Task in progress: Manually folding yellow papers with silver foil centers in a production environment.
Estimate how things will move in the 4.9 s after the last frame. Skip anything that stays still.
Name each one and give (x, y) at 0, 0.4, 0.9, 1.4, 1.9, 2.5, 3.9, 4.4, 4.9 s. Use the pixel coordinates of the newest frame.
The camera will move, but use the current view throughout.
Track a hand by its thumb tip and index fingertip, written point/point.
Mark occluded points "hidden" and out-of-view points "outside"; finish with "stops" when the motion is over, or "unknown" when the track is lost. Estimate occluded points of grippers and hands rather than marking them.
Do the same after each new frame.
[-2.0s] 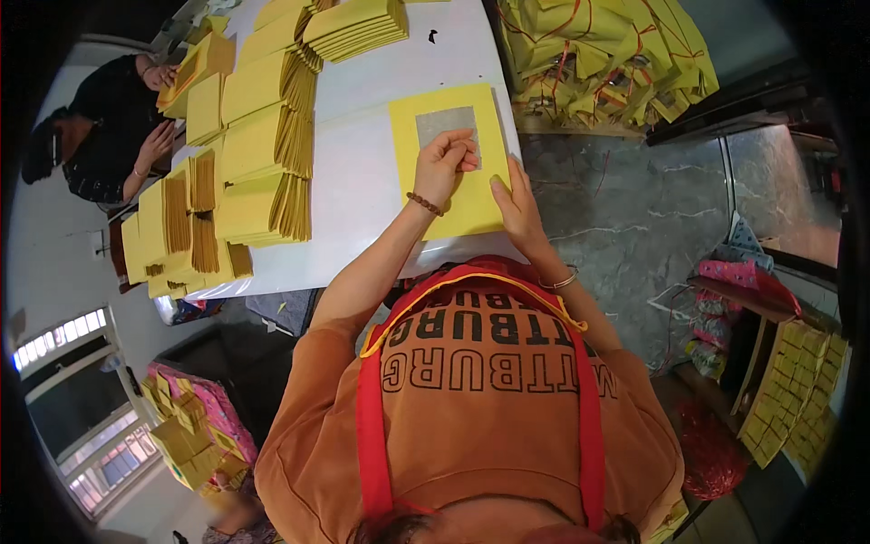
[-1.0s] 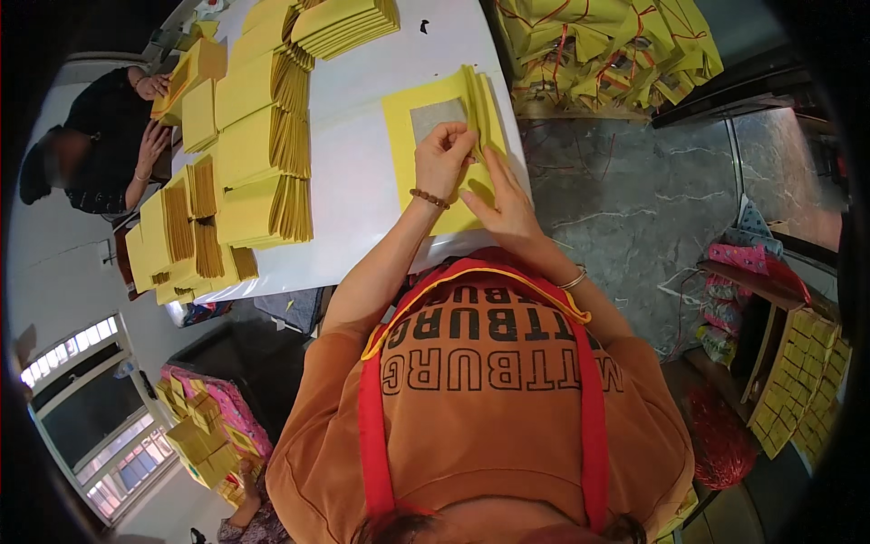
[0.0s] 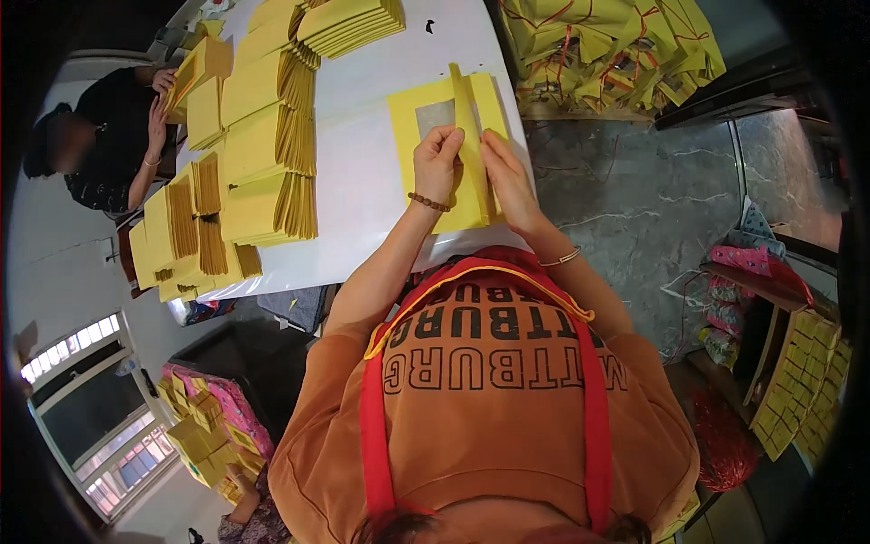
left hand: (458, 130)/(464, 133) (461, 128)/(464, 127) (464, 133)/(468, 136) (458, 131)/(449, 122) (463, 135)/(455, 116) (477, 142)/(461, 117) stops
right hand: (487, 147)/(483, 133) (468, 153)/(473, 131) (461, 181)/(472, 130) stops

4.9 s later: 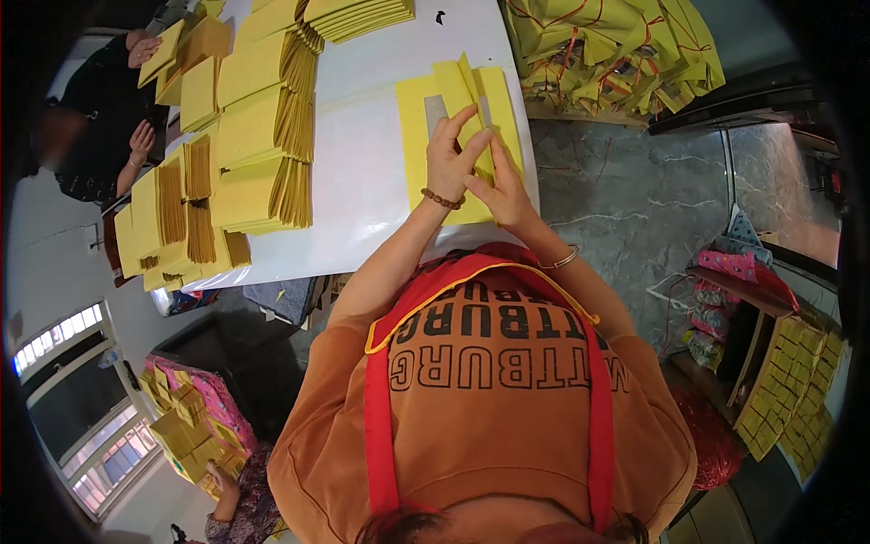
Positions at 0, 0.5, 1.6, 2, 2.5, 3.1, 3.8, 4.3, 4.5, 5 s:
left hand: (484, 133)/(474, 110) (482, 133)/(470, 111) (481, 136)/(472, 115) (482, 136)/(475, 117) (477, 136)/(472, 116) (485, 134)/(472, 109) (465, 129)/(465, 111) (487, 134)/(475, 112) (478, 134)/(470, 114) (474, 134)/(475, 110)

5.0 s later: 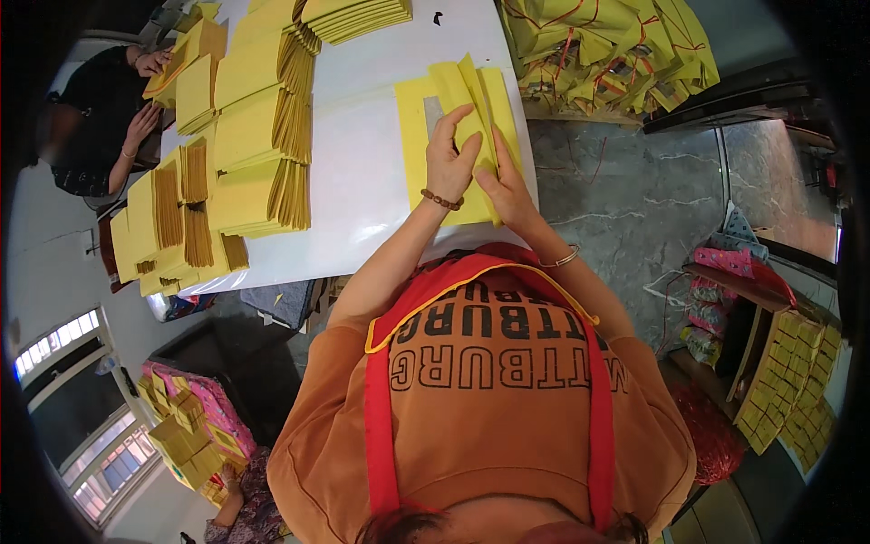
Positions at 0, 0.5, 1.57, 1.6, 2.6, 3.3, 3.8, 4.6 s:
bunch of yellow papers with silver foil: (450, 140) (452, 141) (451, 141) (451, 141) (452, 142) (456, 143) (461, 145) (467, 173)
left hand: (474, 134)/(476, 110) (476, 140)/(478, 116) (489, 132)/(475, 112) (489, 131)/(475, 112) (488, 133)/(480, 119) (466, 122)/(458, 104) (429, 127)/(427, 103) (432, 205)/(440, 182)
right hand: (477, 167)/(493, 126) (490, 153)/(493, 128) (479, 167)/(493, 134) (478, 166)/(493, 134) (488, 163)/(496, 135) (501, 142)/(502, 131) (502, 151)/(495, 131) (520, 181)/(512, 159)

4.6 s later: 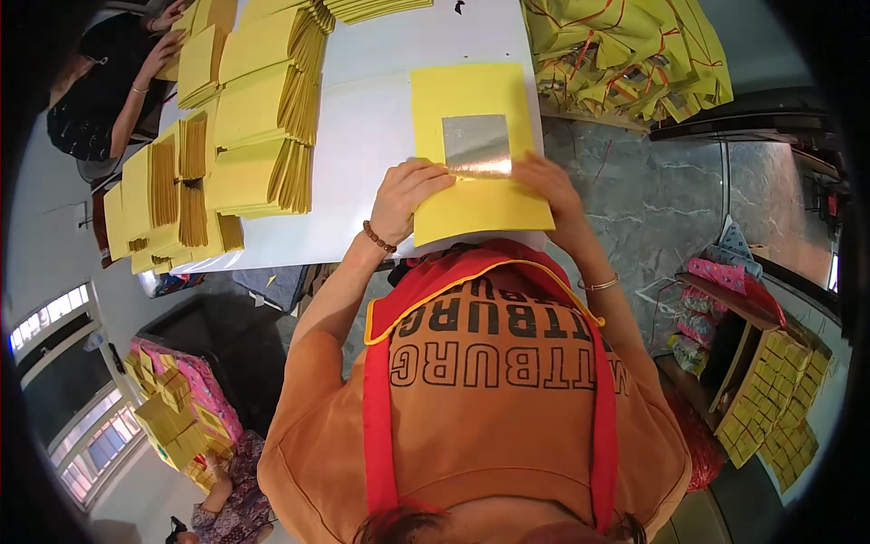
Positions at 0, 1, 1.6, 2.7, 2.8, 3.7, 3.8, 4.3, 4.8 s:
bunch of yellow papers with silver foil: (478, 169) (471, 159) (473, 160) (472, 158) (472, 162) (411, 47) (386, 39) stops
left hand: (440, 198)/(450, 176) (431, 157)/(411, 128) (492, 161)/(490, 123) (477, 180)/(472, 128) (470, 192)/(470, 140) (393, 76)/(404, 44) (371, 59)/(388, 32) (397, 71)/(391, 49) (399, 64)/(394, 47)
right hand: (532, 182)/(526, 159) (515, 160)/(522, 143) (513, 160)/(519, 144) (472, 171)/(481, 132) (470, 172)/(480, 132) (558, 156)/(564, 139) (548, 163)/(556, 147) (561, 172)/(562, 159) (562, 167)/(562, 152)

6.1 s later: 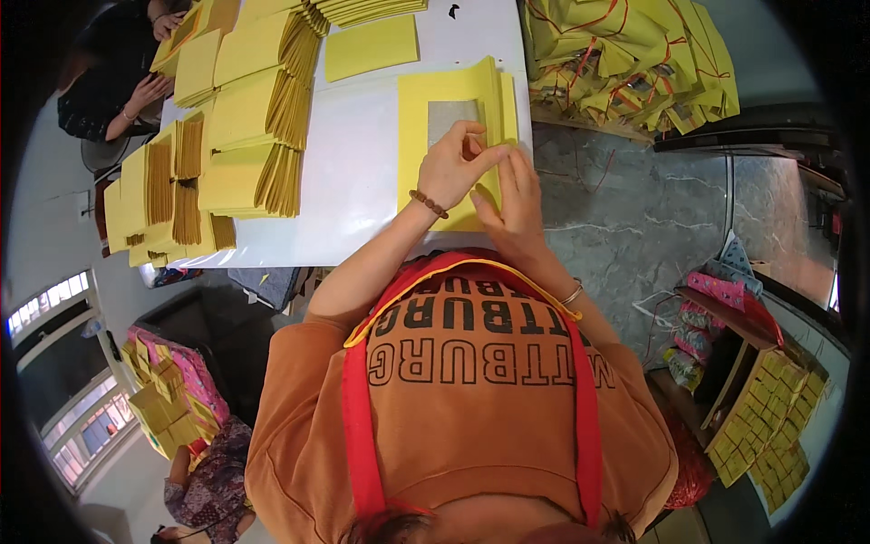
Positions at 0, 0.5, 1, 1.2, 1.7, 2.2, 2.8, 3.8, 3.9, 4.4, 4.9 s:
left hand: (499, 148)/(482, 136) (475, 143)/(476, 149) (458, 133)/(465, 138) (462, 133)/(468, 135) (467, 136)/(473, 140) (465, 133)/(471, 139) (473, 139)/(476, 138) (478, 149)/(479, 138) (475, 148)/(476, 139) stops
right hand: (479, 196)/(504, 148) (493, 182)/(520, 145) (503, 149)/(494, 138) (495, 151)/(492, 132) (509, 152)/(484, 143) (505, 145)/(490, 129) (458, 179)/(475, 132) (460, 186)/(471, 138) stops

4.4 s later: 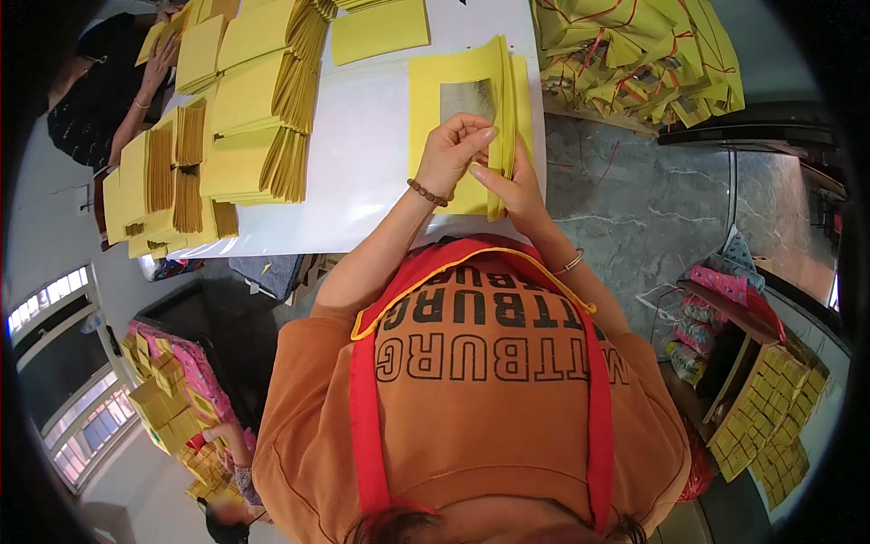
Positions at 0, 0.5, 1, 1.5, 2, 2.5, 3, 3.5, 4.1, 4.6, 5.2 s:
left hand: (490, 131)/(491, 127) (487, 128)/(490, 125) (483, 123)/(486, 121) (482, 132)/(480, 115) (485, 131)/(479, 116) (482, 106)/(482, 101) (489, 85)/(471, 68) (474, 84)/(474, 81) (467, 92)/(475, 82) (484, 88)/(482, 89) (473, 92)/(468, 75)

